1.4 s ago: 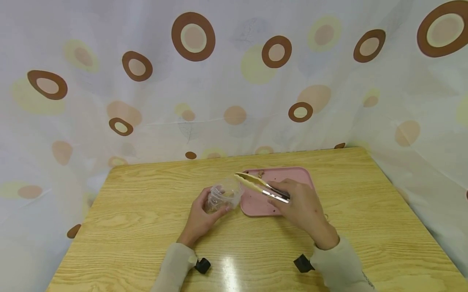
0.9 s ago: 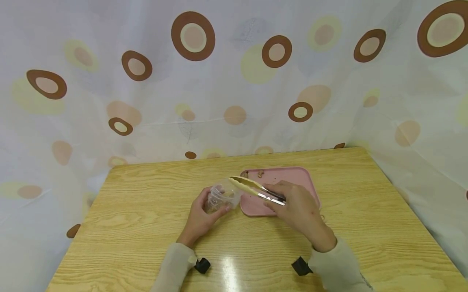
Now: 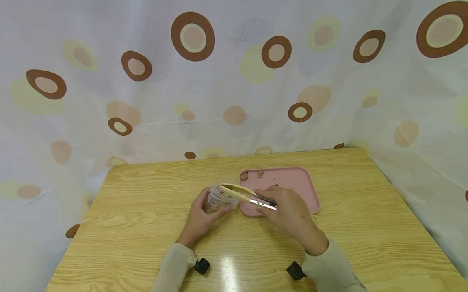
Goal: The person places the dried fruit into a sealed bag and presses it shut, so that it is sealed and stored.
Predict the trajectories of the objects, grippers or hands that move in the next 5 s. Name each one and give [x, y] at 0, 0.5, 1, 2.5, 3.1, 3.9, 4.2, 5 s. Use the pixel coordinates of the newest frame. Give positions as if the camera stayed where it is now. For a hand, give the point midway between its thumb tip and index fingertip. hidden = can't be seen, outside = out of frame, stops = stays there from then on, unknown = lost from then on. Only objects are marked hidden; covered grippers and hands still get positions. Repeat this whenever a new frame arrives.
metal tongs with yellow tips: [257, 200] [258, 200] [259, 200] [270, 190] [274, 188] [280, 186] [280, 186] [284, 187]
right hand: [260, 198] [260, 199] [262, 198] [270, 189] [274, 186] [282, 185] [282, 184] [285, 186]

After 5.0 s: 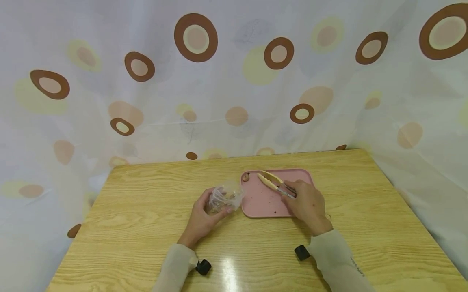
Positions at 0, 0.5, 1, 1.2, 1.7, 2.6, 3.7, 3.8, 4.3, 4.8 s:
metal tongs with yellow tips: [285, 188] [285, 188] [284, 188] [284, 187] [280, 188] [269, 192] [262, 201] [262, 201] [260, 201] [267, 199]
small dried fruit piece: [262, 174] [261, 174] [257, 172] [256, 171] [250, 172] [236, 176] [224, 192] [223, 192] hidden hidden
right hand: [287, 188] [287, 187] [286, 186] [286, 186] [282, 187] [272, 191] [264, 199] [263, 200] [262, 200] [266, 199]

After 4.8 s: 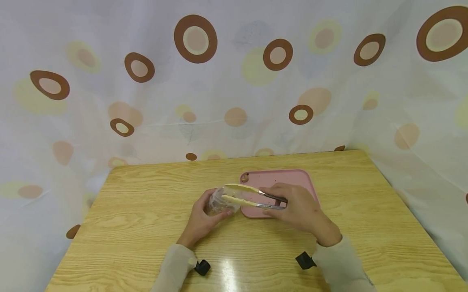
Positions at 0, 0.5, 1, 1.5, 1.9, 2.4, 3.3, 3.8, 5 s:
metal tongs with yellow tips: [266, 200] [273, 195] [278, 189] [276, 187] [270, 189] [271, 190] [273, 189] stops
right hand: [265, 199] [272, 195] [276, 189] [275, 184] [272, 188] [272, 189] [274, 187] [276, 185] [274, 189]

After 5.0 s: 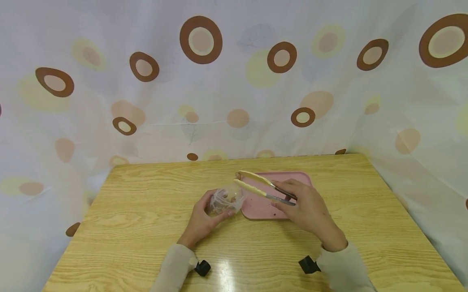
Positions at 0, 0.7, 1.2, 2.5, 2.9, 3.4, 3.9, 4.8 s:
metal tongs with yellow tips: [276, 192] [272, 202] [271, 203] [272, 202] [279, 199] [307, 188] [326, 189] [336, 196]
round dried fruit slice: [238, 176] [229, 192] [229, 193] hidden hidden hidden hidden hidden
right hand: [276, 191] [271, 200] [270, 201] [271, 201] [276, 197] [303, 185] [322, 186] [334, 192]

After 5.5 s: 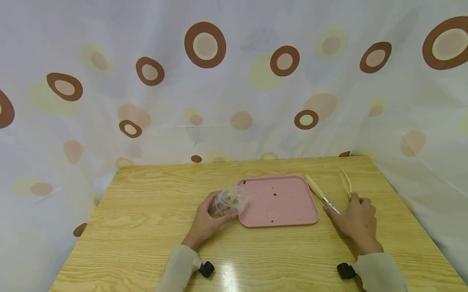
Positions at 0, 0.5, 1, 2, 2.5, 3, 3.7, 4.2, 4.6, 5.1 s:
clear zip bag: [227, 202] [224, 201] [224, 199] [237, 206] [237, 206] [243, 203] [249, 196] [250, 198] [252, 194] [253, 194]
left hand: [238, 201] [234, 199] [233, 196] [243, 204] [244, 203] [240, 209] [246, 212] [251, 214] [244, 212] [246, 214]
right hand: [340, 198] [341, 195] [326, 195] [268, 197] [267, 201] [274, 190] [276, 185] [278, 187] [280, 185] [281, 183]

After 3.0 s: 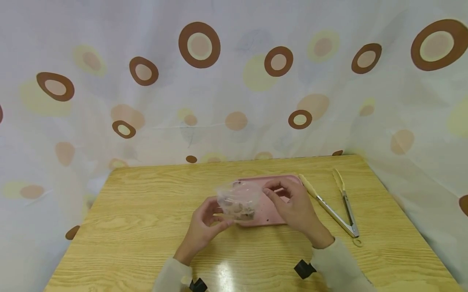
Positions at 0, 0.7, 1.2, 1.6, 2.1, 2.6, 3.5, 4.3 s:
clear zip bag: [238, 203] [245, 196] [246, 197] [248, 194] [248, 193] [252, 194] [249, 194] [246, 200]
left hand: [236, 208] [242, 212] [247, 213] [240, 211] [241, 213] [237, 215] [231, 219] [229, 208]
right hand: [269, 189] [271, 184] [273, 186] [275, 184] [276, 182] [283, 176] [279, 169] [269, 179]

